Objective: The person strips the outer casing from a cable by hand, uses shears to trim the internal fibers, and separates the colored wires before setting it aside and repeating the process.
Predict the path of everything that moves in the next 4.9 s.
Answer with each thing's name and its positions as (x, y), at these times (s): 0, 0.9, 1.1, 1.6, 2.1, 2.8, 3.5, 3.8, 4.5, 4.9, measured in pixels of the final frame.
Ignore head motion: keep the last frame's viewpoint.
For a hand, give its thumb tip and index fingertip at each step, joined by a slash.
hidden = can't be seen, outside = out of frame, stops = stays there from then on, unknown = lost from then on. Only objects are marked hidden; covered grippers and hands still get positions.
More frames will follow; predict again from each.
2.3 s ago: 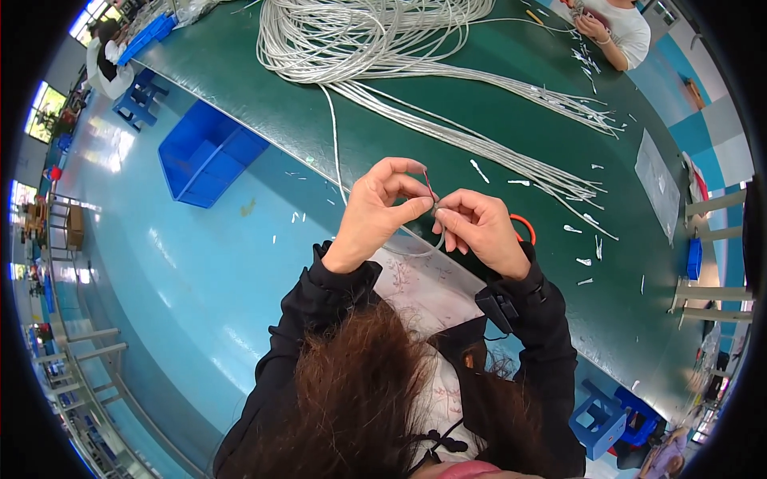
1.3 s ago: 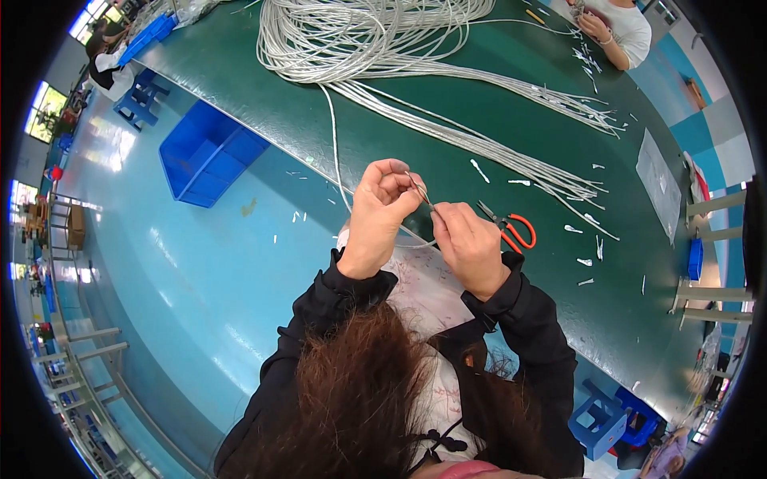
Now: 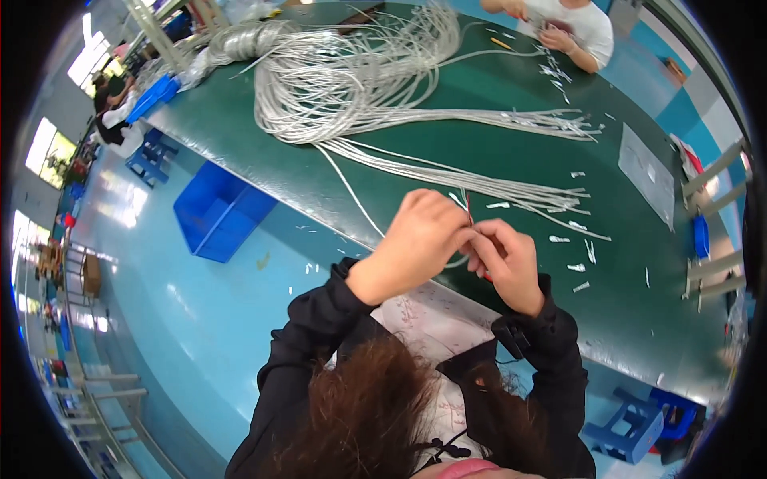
white cable: (351, 192) (364, 74) (341, 38) hidden hidden hidden hidden hidden hidden hidden
white cable: hidden hidden hidden hidden (375, 149) (366, 210) (311, 229) (316, 226) (321, 221) (324, 213)
left hand: (460, 235)/(463, 219) (362, 84)/(364, 81) (351, 50)/(350, 47) (337, 160)/(338, 156) (364, 155)/(364, 148) (460, 247)/(459, 242) (446, 236)/(446, 234) (452, 237)/(452, 236) (454, 239)/(458, 251) (450, 234)/(455, 230)
right hand: (478, 237)/(468, 234) (584, 166)/(577, 155) (553, 206)/(545, 204) (523, 227)/(517, 230) (521, 229)/(516, 233) (542, 221)/(526, 216) (478, 211)/(462, 213) (477, 219)/(463, 222) (471, 224)/(461, 227) (468, 225)/(457, 223)

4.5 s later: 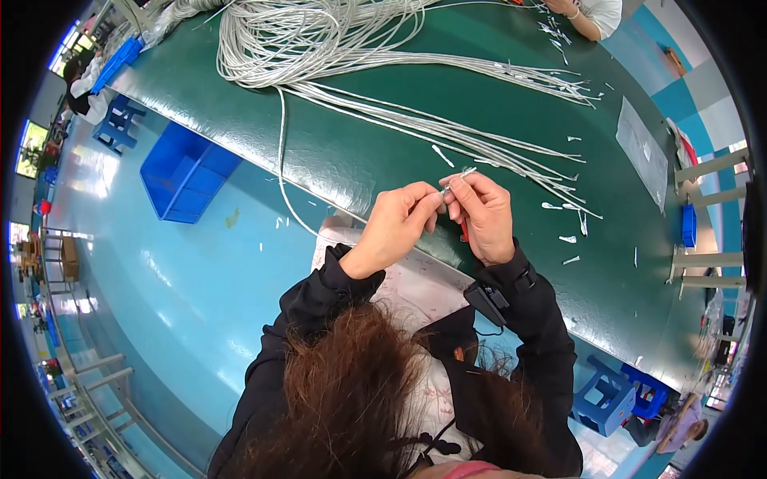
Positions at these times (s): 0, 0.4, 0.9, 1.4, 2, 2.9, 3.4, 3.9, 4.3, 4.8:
white cable: (280, 177) (283, 168) (291, 166) (293, 173) (295, 171) (297, 170) (298, 168) (298, 168) (297, 176) (297, 180)
left hand: (435, 198)/(440, 211) (431, 192)/(436, 188) (420, 192)/(411, 177) (423, 198)/(411, 180) (423, 199)/(411, 177) (423, 196)/(408, 174) (425, 199)/(410, 173) (414, 193)/(406, 173) (415, 190)/(410, 168) (416, 196)/(415, 190)
right hand: (456, 182)/(444, 184) (453, 183)/(440, 179) (434, 197)/(434, 200) (429, 203)/(430, 204) (431, 200)/(433, 207) (428, 204)/(433, 206) (432, 201)/(434, 206) (436, 198)/(434, 202) (432, 201)/(433, 202) (427, 207)/(429, 210)

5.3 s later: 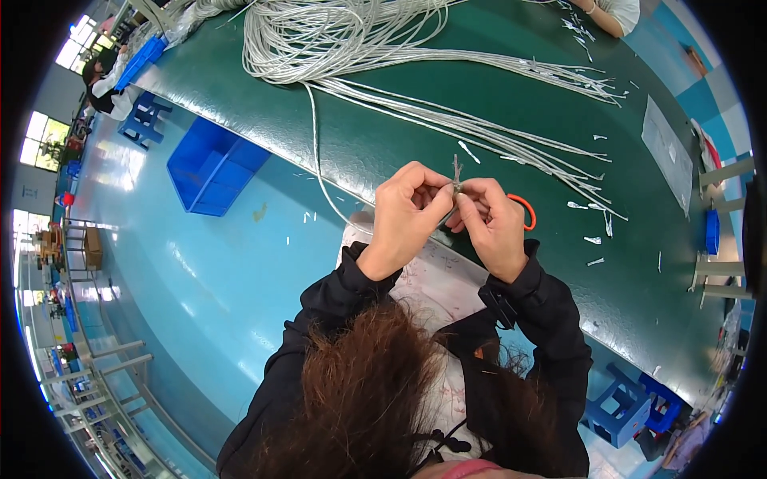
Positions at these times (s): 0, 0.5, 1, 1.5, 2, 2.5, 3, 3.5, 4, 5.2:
right hand: (459, 200)/(460, 192) (471, 194)/(474, 187) (465, 197)/(468, 193) (466, 198)/(467, 194) (463, 197)/(466, 191) (465, 199)/(470, 192) (468, 199)/(468, 195) (468, 197)/(467, 192) (470, 195)/(468, 190) (476, 185)/(469, 186)

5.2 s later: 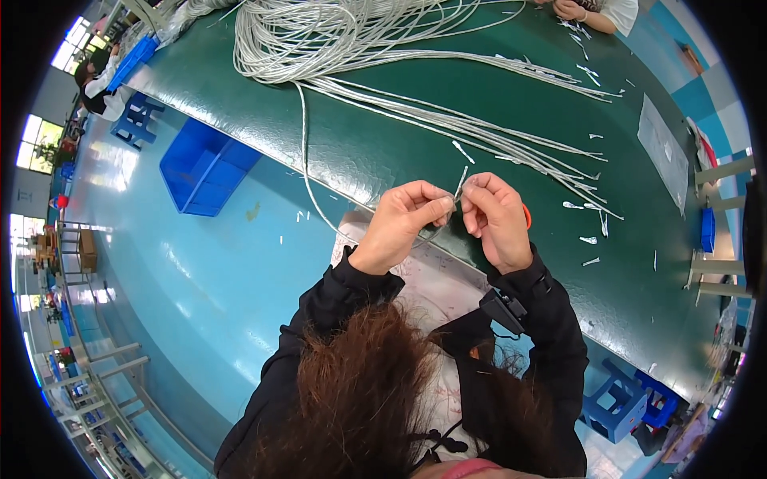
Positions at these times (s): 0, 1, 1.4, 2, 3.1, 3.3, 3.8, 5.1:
left hand: (444, 200)/(447, 200) (409, 173)/(427, 166) (428, 202)/(442, 202) (401, 183)/(402, 179) (430, 215)/(432, 186) (427, 215)/(429, 196) (436, 221)/(433, 219) (454, 205)/(452, 182)
right hand: (470, 186)/(463, 187) (444, 207)/(437, 204) (436, 217)/(429, 214) (447, 208)/(446, 204) (442, 213)/(438, 212) (443, 212)/(439, 209) (454, 204)/(452, 201) (460, 197)/(460, 196)

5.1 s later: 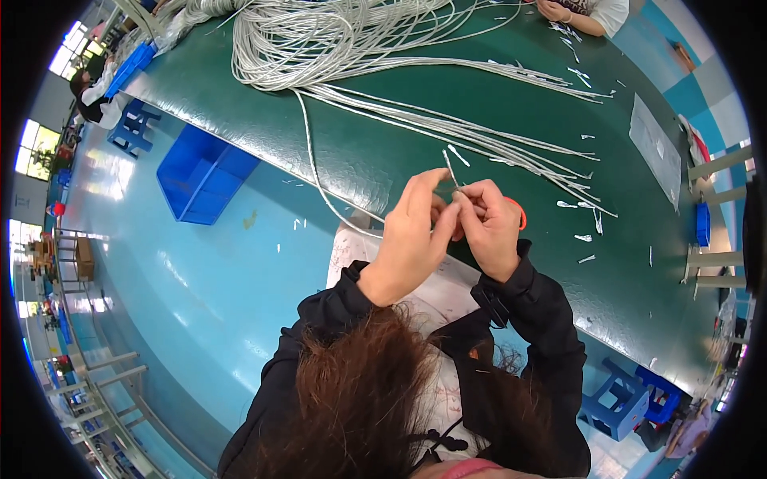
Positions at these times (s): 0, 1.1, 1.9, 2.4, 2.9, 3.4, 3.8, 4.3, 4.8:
left hand: (453, 206)/(451, 184) (421, 229)/(422, 239) (438, 205)/(439, 209) (454, 202)/(457, 208) (463, 200)/(465, 200) (459, 204)/(462, 201) (459, 197)/(464, 196) (455, 194)/(463, 210) (458, 202)/(465, 205)
right hand: (458, 199)/(459, 198) (444, 222)/(436, 211) (458, 208)/(451, 198) (463, 204)/(460, 199) (485, 191)/(475, 192) (482, 196)/(471, 195) (476, 194)/(472, 186) stops

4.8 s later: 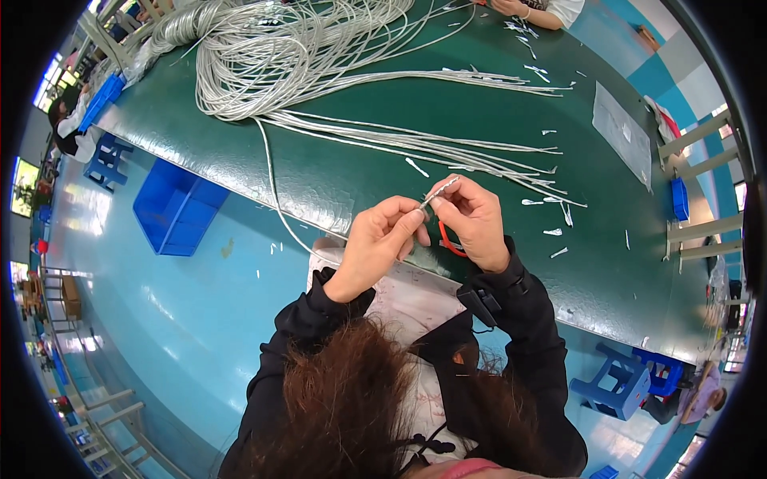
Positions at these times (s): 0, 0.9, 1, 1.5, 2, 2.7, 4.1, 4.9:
orange-handled shears: (448, 236) (448, 236) (448, 236) (448, 236) (447, 219) (436, 218) (437, 210) (425, 206)
left hand: (417, 214)/(425, 216) (414, 219)/(420, 220) (414, 221)/(420, 222) (404, 215)/(413, 222) (389, 204)/(398, 209) (379, 202)/(390, 208) (388, 215)/(399, 218) (408, 233)/(415, 241)
right hand: (436, 204)/(432, 199) (431, 213)/(426, 209) (431, 215)/(426, 210) (442, 214)/(439, 208) (463, 224)/(466, 209) (439, 228)/(440, 193) (446, 216)/(447, 199) (425, 224)/(421, 219)

